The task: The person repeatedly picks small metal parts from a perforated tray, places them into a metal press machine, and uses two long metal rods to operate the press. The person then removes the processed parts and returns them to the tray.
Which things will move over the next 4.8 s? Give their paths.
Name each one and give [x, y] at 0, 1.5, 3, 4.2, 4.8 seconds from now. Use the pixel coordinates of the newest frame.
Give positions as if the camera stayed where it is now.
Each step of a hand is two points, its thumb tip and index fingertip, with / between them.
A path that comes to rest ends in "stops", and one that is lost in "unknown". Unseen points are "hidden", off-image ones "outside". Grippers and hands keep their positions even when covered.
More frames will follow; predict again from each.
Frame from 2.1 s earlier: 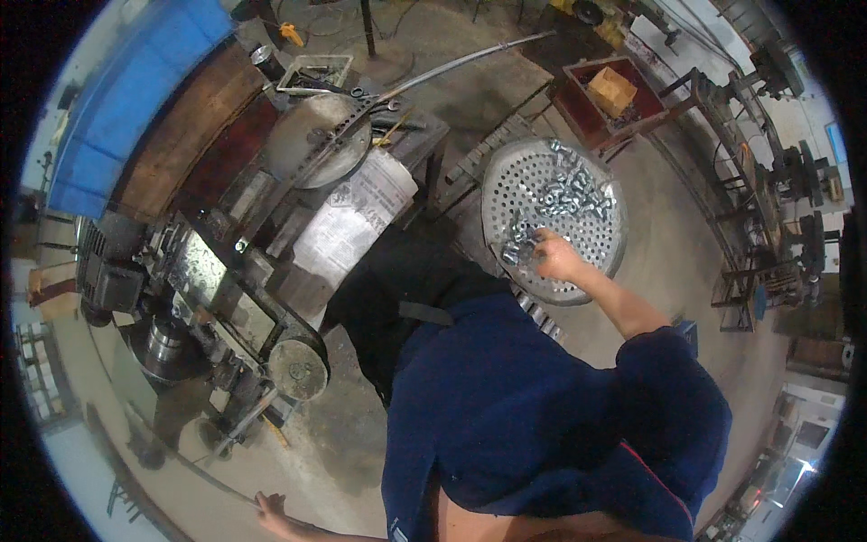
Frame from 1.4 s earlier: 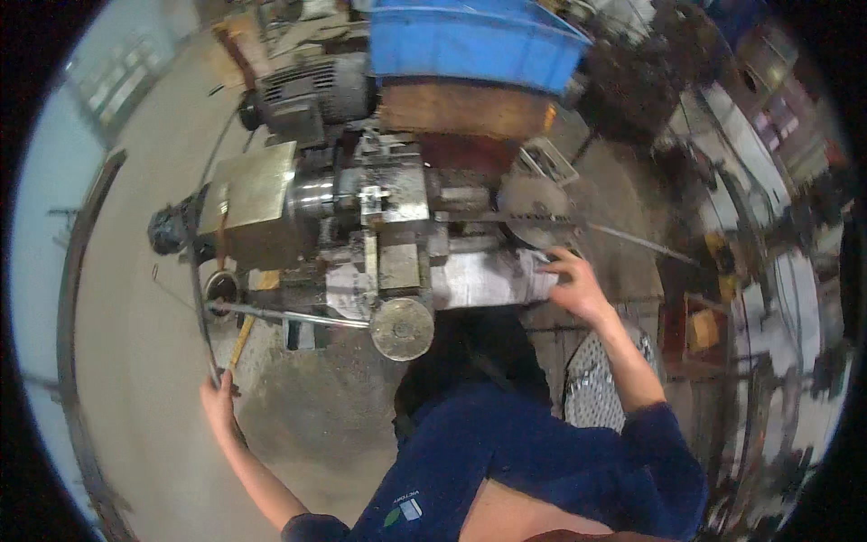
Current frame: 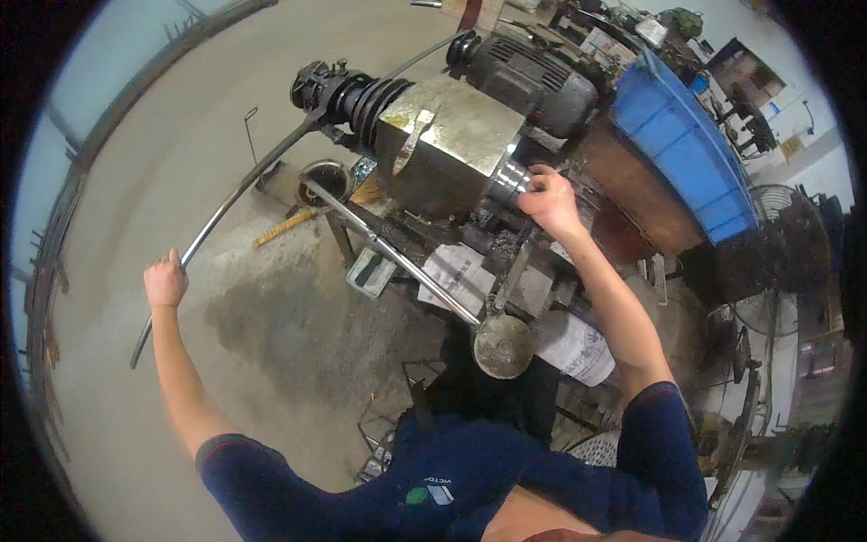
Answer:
long curved metal clamping lever: [217, 217] [267, 272] [267, 272] [267, 272] [266, 207]
long steel feed lever: hidden [656, 403] [684, 395] stops
shiny steel lever with round hub: [390, 252] [391, 258] [372, 256] [394, 257] [394, 257]
small shiny metal fitting: [527, 187] [494, 192] [494, 192] [509, 191] [478, 182]
left hand: [177, 269]/[174, 265] [345, 208]/[340, 220] [329, 241]/[321, 238] [232, 228]/[223, 214] [214, 279]/[203, 280]
right hand: [525, 198]/[530, 194] [643, 411]/[649, 406] [605, 401]/[626, 386] [534, 222]/[535, 208] [506, 215]/[510, 204]

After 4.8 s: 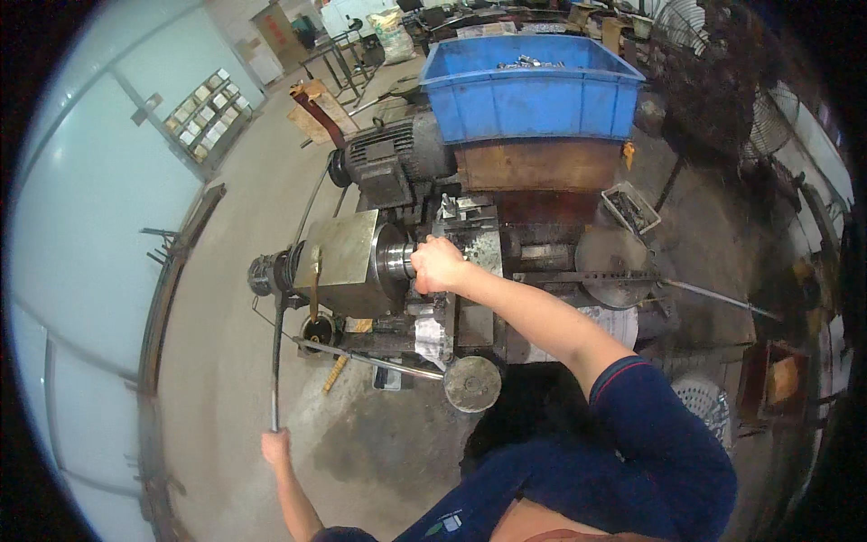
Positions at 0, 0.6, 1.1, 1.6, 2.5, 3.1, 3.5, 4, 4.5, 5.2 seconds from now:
long curved metal clamping lever: [275, 373] [292, 385] [292, 359] [303, 386] [309, 369] [296, 388] [296, 390] [294, 379] [253, 393] [275, 413]
small shiny metal fitting: [417, 260] [433, 255] [493, 95] hidden hidden hidden hidden hidden hidden hidden
small shiny metal fitting: hidden hidden hidden hidden [658, 427] [519, 276] [439, 249] [440, 245] [442, 248] [431, 259]
left hand: [283, 430]/[276, 433] [320, 439]/[312, 443] [323, 412]/[316, 413] [309, 403]/[307, 401] [304, 395]/[302, 395] [318, 411]/[306, 406] [329, 452]/[315, 447] [312, 449]/[306, 453] [259, 418]/[252, 412] [367, 377]/[364, 368]
right hand: [432, 280]/[433, 267] [438, 276]/[439, 267] [500, 145]/[487, 118] [652, 324]/[650, 302] [659, 429]/[666, 430] [546, 306]/[523, 296] [442, 268]/[441, 262] [427, 261]/[433, 251] [435, 265]/[436, 256] [696, 299]/[698, 281]

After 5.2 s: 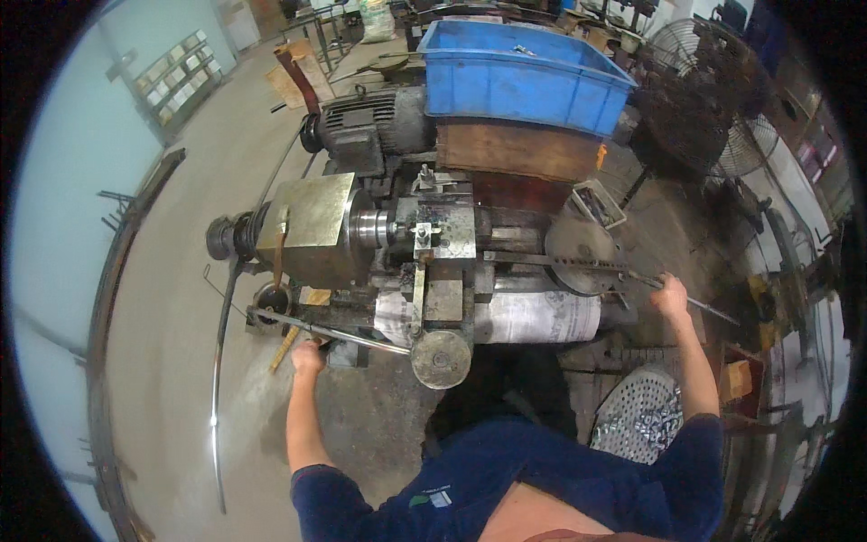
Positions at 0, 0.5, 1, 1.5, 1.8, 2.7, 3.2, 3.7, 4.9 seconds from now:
long curved metal clamping lever: [217, 379] [217, 379] [217, 379] [217, 379] [217, 379] [217, 379] [217, 379] [250, 334] [249, 305]
long steel feed lever: [684, 298] [669, 324] [643, 379] [663, 344] [683, 293] stops
left hand: [321, 352]/[317, 343] [297, 310]/[301, 320] [299, 309]/[302, 316] [298, 317]/[300, 321] [304, 308]/[305, 313] [344, 356]/[330, 354] [213, 353]/[207, 348] [268, 398]/[262, 408] [246, 361]/[247, 362]
right hand: [657, 295]/[660, 279] [668, 334]/[672, 328] [630, 382]/[640, 375] [659, 350]/[666, 339] [668, 297]/[681, 279] [617, 331]/[617, 316] [417, 242]/[414, 225] [402, 250]/[401, 239] [620, 440]/[622, 427]

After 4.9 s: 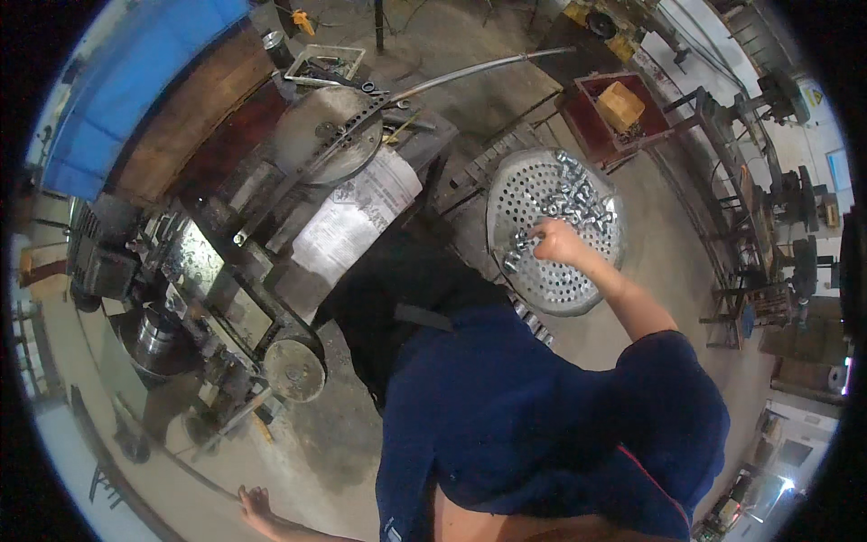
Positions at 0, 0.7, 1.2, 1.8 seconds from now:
long curved metal clamping lever: [190, 467] [209, 481] [225, 496] [228, 507]
small shiny metal fitting: [534, 236] [513, 205] [219, 282] [168, 304]
left hand: [240, 491]/[242, 487] [245, 491]/[249, 493] [271, 493]/[256, 500] [291, 502]/[293, 511]
right hand: [542, 251]/[532, 235] [520, 195]/[514, 202] [258, 277]/[238, 287] [179, 305]/[178, 299]

